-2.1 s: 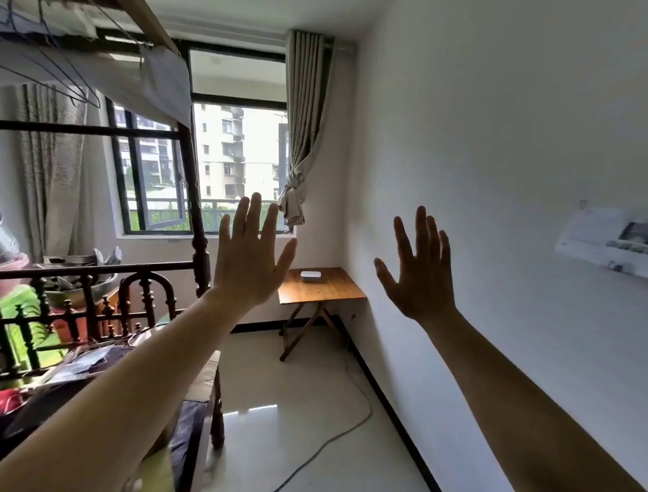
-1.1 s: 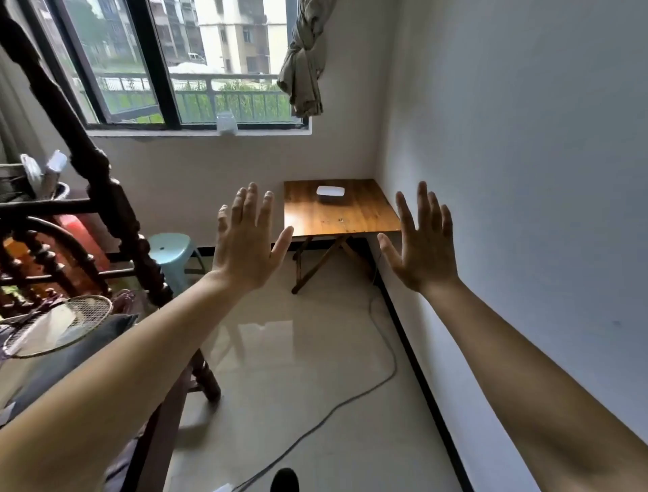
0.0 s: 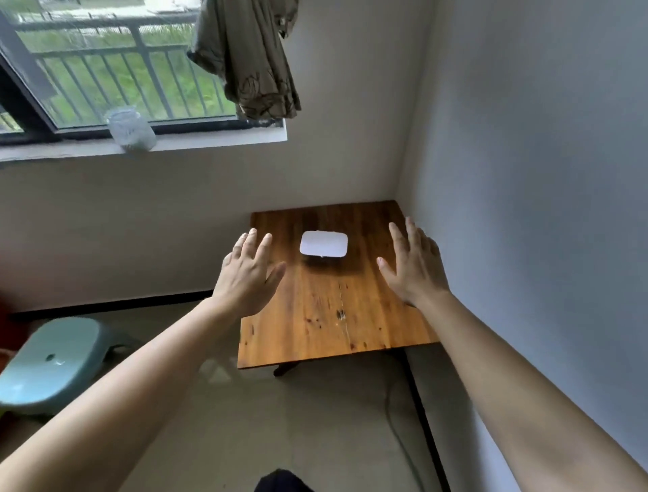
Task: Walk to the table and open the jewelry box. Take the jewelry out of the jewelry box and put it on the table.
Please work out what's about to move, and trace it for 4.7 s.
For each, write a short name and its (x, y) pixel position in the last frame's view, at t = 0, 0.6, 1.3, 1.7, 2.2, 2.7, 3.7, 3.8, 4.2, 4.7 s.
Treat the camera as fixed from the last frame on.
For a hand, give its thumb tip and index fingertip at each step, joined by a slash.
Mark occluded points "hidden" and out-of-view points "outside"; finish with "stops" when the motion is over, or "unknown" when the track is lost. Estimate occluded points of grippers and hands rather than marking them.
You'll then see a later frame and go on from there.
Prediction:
clear jewelry box with white lid: (324, 244) (324, 244) (324, 244) (327, 253) (327, 248) (315, 241) (312, 235) stops
thin silver pendant necklace: hidden hidden hidden hidden hidden (313, 243) hidden hidden hidden (321, 232)
left hand: (280, 261)/(264, 234) (297, 217)/(290, 212) (312, 250)/(305, 243) (316, 267)/(313, 240) (317, 242)/(310, 239) (292, 234)/(295, 233) (292, 242)/(292, 241) (293, 243)/(292, 241) (294, 244)/(288, 236) (294, 243)/(297, 242)
right hand: (381, 256)/(396, 222) (343, 220)/(355, 206) (326, 262)/(343, 244) (334, 269)/(349, 248) (333, 260)/(349, 242) (323, 256)/(337, 245) (315, 243)/(314, 241) (314, 243)/(312, 244) (311, 238)/(311, 238) (326, 231)/(326, 232)

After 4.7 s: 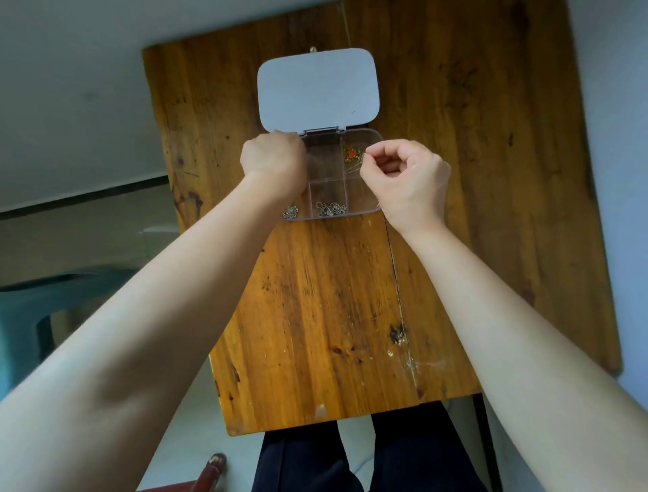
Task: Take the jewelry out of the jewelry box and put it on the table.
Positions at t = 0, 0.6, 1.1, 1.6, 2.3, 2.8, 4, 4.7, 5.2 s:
thin silver pendant necklace: (356, 165) (409, 166) (508, 216) (505, 242) stops
silver chain with pendant: hidden hidden (445, 226) (427, 249) stops
small silver chain: (291, 212) (291, 212) (291, 212) (291, 212) hidden hidden hidden (342, 302) (332, 298)
chunky silver chain with charm: (330, 209) (330, 209) (330, 209) (330, 209) (330, 209) hidden hidden (398, 281) (399, 287)
left hand: (278, 169)/(286, 167) (326, 147)/(324, 144) (450, 230)/(449, 231) (422, 242)/(416, 231) (290, 217)/(298, 195) (287, 221)/(301, 204) (299, 212)/(297, 206) (336, 298)/(344, 292) (313, 245)/(304, 216)
right hand: (370, 154)/(370, 152) (428, 151)/(425, 151) (518, 212)/(519, 212) (497, 239)/(516, 217) (335, 217)/(318, 190) (330, 212)/(320, 203) (370, 173)/(378, 153) (404, 289)/(399, 266) (416, 245)/(409, 224)

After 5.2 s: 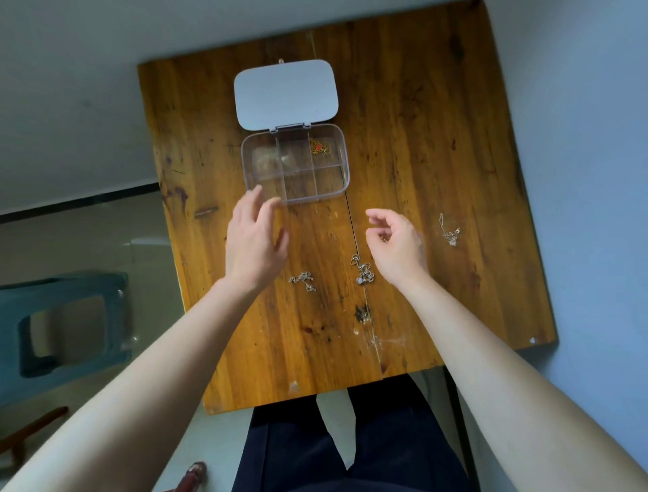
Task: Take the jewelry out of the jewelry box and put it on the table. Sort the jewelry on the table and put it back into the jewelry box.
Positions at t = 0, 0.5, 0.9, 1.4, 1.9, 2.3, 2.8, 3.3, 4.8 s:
small silver chain: (303, 281) (303, 281) (303, 281) (303, 281) (303, 281) (305, 284) (309, 287) (312, 290) (261, 199)
chunky silver chain with charm: (362, 271) (362, 271) (362, 271) (362, 271) (362, 271) (362, 271) (362, 271) (362, 280) (296, 193)
gold chain with orange pendant: (319, 148) (318, 147) (317, 145) (316, 143) (425, 228) (416, 273) stops
left hand: (283, 229)/(276, 205) (279, 202)/(278, 198) (277, 201)/(278, 202) (276, 203)/(277, 202) (289, 219)/(277, 186) (339, 296)/(331, 262) (331, 303)/(318, 263) (313, 300)/(302, 276) (257, 187)/(258, 187)
right hand: (372, 229)/(366, 212) (328, 157)/(321, 152) (325, 146)/(321, 140) (315, 143)/(317, 147) (428, 227)/(424, 226) (431, 268)/(429, 260) (409, 274)/(415, 257) (358, 284)/(360, 253) (305, 181)/(302, 180)

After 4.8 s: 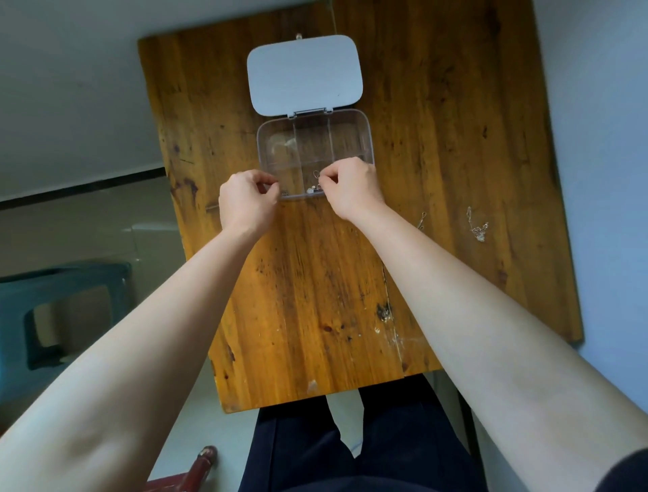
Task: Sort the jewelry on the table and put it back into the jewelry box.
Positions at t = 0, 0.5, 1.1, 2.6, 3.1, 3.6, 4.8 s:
thin silver pendant necklace: (477, 227) (477, 227) (473, 228) (313, 120) (312, 145) stops
silver chain with pendant: (421, 220) (419, 225) (417, 231) (286, 153) (281, 153) stops
left hand: (275, 180)/(276, 179) (309, 216)/(300, 206) (408, 242)/(411, 212) (272, 133)/(274, 128) (269, 154)/(272, 143) (318, 245)/(304, 211) (387, 241)/(388, 204)
right hand: (326, 173)/(322, 170) (398, 201)/(396, 189) (461, 236)/(479, 220) (317, 113)/(317, 113) (325, 147)/(319, 140) (380, 246)/(411, 220) (477, 178)/(485, 175)

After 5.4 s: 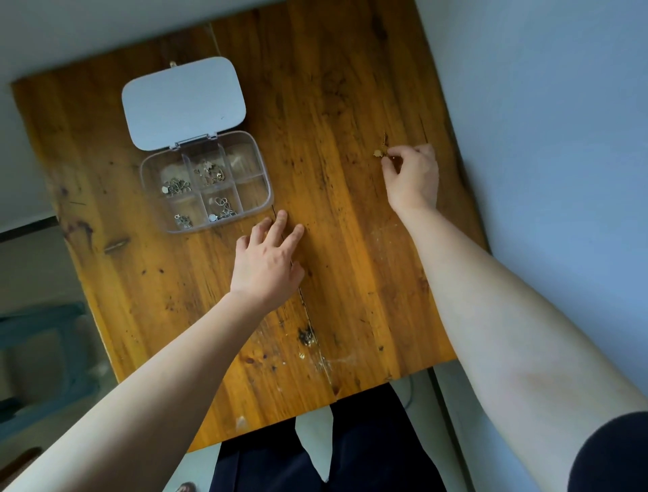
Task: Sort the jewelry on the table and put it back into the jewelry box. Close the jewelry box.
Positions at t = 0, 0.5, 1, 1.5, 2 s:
gold chain with orange pendant: (384, 153) (373, 152) (361, 152) stops
left hand: (299, 262)/(297, 224) (232, 194)/(232, 189) (129, 129)/(106, 118) (108, 125)/(106, 110) (147, 194)/(140, 161)
right hand: (385, 157)/(390, 152) (336, 130)/(347, 113) (233, 106)/(264, 84) (247, 104)/(238, 101) (255, 159)/(254, 136)

